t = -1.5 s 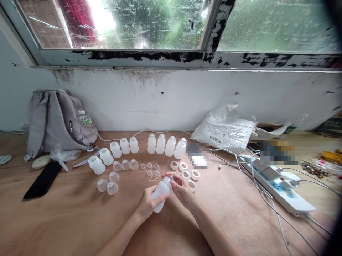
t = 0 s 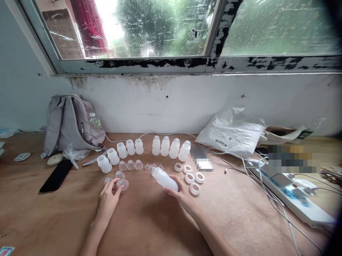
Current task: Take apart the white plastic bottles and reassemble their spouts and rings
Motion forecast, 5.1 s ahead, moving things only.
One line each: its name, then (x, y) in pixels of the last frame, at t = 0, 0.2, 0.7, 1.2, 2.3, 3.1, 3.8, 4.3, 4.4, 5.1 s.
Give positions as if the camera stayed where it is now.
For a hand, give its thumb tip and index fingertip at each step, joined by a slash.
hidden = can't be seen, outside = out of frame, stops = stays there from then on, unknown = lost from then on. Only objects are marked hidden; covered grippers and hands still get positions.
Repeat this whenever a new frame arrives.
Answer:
white plastic baby bottle: (167, 181) (170, 182) (175, 180) (174, 184) (173, 189) (156, 172) (148, 145) stops
white ring with clear spout: (156, 172) (155, 182) (159, 179) (160, 183) (160, 187) (146, 163) hidden hidden hidden hidden
clear dome cap: (122, 185) (136, 179) (155, 179) (154, 183) (155, 186) (143, 160) (147, 137) (148, 138) (148, 138) hidden
left hand: (123, 185)/(120, 180) (131, 177)/(130, 173) (152, 177)/(154, 175) (158, 188)/(157, 179) (161, 194)/(159, 181) (146, 162)/(146, 155) (149, 140)/(149, 136) (148, 138)/(149, 135) (149, 138)/(150, 135) (152, 142)/(154, 138)
right hand: (167, 188)/(168, 177) (173, 182)/(174, 175) (178, 178)/(180, 174) (176, 179)/(177, 178) (178, 178)/(176, 183) (170, 182)/(167, 176) (169, 185)/(166, 179) (173, 181)/(171, 176) (173, 181)/(171, 176) (177, 177)/(176, 178)

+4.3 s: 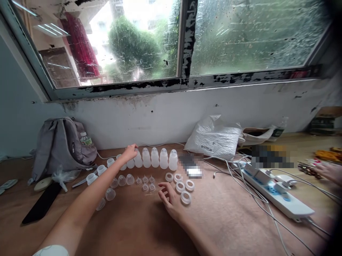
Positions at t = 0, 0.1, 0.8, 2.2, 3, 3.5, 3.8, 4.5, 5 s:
white screw ring: (185, 198) (185, 198) (185, 198) (158, 201) (155, 202) (152, 203) (156, 199) (157, 201) (157, 201)
clear silicone spout: (145, 188) (145, 188) (145, 188) (152, 201) (152, 201) (151, 201) (156, 198) (157, 201) (158, 201)
left hand: (137, 151)/(138, 148) (138, 151)/(139, 148) (139, 155)/(142, 150) (152, 205)/(154, 198) (154, 202)/(155, 200) (149, 193)/(150, 193) (153, 198)/(155, 194) (155, 206)/(156, 200) (155, 205)/(156, 201)
right hand: (160, 191)/(159, 187) (160, 191)/(159, 187) (166, 187)/(165, 188) (157, 201)/(153, 194) (157, 207)/(151, 197) (155, 201)/(153, 197) (158, 197)/(160, 198) (159, 200)/(161, 199) (159, 200)/(161, 199)

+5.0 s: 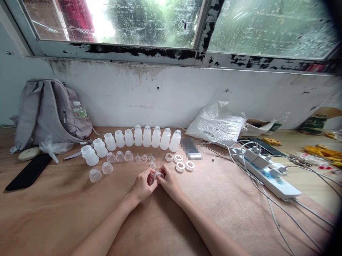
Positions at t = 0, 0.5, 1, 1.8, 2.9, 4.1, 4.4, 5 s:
white screw ring: (159, 176) (150, 170) (158, 170) (163, 164) (161, 168) (159, 172) (158, 171) (153, 164)
clear silicone spout: (158, 176) (151, 165) (157, 169) (162, 162) (161, 166) (163, 168) (162, 165) (156, 158)
white plastic baby bottle: (129, 138) (129, 138) (129, 138) (130, 139) (155, 176) (149, 187) (148, 186) (147, 180)
left hand: (156, 180)/(157, 176) (146, 172)/(148, 168) (152, 178)/(155, 176) (130, 137)/(129, 130) (162, 185)/(157, 169) (151, 188)/(162, 183) (150, 187)/(162, 180) (149, 181)/(158, 172)
right hand: (160, 176)/(162, 175) (154, 173)/(153, 170) (155, 173)/(155, 165) (162, 168)/(163, 158) (159, 175)/(161, 163) (162, 175)/(156, 167) (165, 170)/(159, 170) (169, 168)/(164, 161)

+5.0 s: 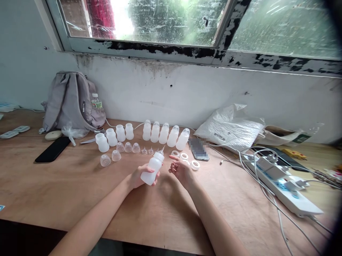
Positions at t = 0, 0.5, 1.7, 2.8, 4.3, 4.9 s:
white screw ring: (159, 156) (164, 164) (166, 155) (150, 164) (145, 166) (136, 119)
clear silicone spout: (162, 151) (167, 160) (168, 150) hidden hidden hidden
white plastic baby bottle: (152, 170) (157, 177) (161, 164) (162, 169) (156, 173) (137, 129)
clear dome cap: (105, 160) (105, 160) (105, 160) (146, 162) (140, 162) (135, 113)
left hand: (153, 171)/(162, 165) (163, 183)/(165, 171) (145, 163)/(147, 156) (145, 155)/(146, 159) (142, 158)/(144, 161) (140, 115)/(138, 111)
right hand: (174, 162)/(170, 155) (166, 164)/(162, 158) (160, 167)/(164, 159) (163, 168)/(162, 163) (162, 168)/(159, 170) (166, 161)/(165, 159)

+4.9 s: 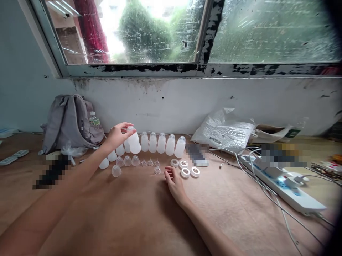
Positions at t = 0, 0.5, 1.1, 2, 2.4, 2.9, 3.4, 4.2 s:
clear dome cap: (130, 129) (136, 134) stops
white screw ring: (185, 172) (185, 172) (185, 172) (184, 172) (171, 170) (159, 179) stops
clear silicone spout: (157, 171) (157, 171) (157, 171) (156, 170) (159, 177) (159, 178) (158, 179) (161, 179)
left hand: (135, 130)/(133, 126) (139, 135)/(137, 132) (138, 135)/(137, 129) (160, 179)/(162, 171) (160, 184)/(164, 182) (151, 172)/(152, 176) (155, 173)/(157, 175) (159, 183)/(164, 175)
right hand: (166, 171)/(165, 169) (164, 173)/(163, 173) (164, 175)/(162, 174) (181, 173)/(180, 167) (170, 172)/(170, 168) (159, 183)/(157, 171) (159, 185)/(155, 173) (163, 180)/(165, 180)

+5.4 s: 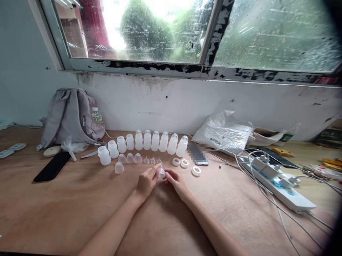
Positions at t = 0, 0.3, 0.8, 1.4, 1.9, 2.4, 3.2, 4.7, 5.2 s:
white screw ring: (161, 174) (164, 172) (163, 172) (168, 168) (170, 168) (168, 170) (170, 175) (173, 171) (153, 163)
clear silicone spout: (161, 169) (163, 169) (162, 170) (167, 166) (173, 166) (171, 166) (174, 171) (175, 166) (150, 158)
white plastic baby bottle: (130, 142) (130, 142) (131, 142) (150, 163) (163, 175) (159, 184) (158, 187) (166, 187) (160, 173)
left hand: (157, 172)/(162, 164) (155, 175)/(163, 164) (133, 139)/(131, 137) (153, 164)/(154, 161) (171, 182)/(165, 172) (164, 178)/(165, 177) (164, 179)/(168, 180) (174, 186)/(174, 186) (161, 173)/(161, 165)
right hand: (166, 173)/(162, 171) (165, 175)/(164, 169) (165, 176)/(166, 169) (170, 173)/(172, 163) (171, 174)/(173, 164) (173, 171)/(170, 164) (175, 167)/(174, 170) (170, 172)/(167, 168) (164, 178)/(164, 164)

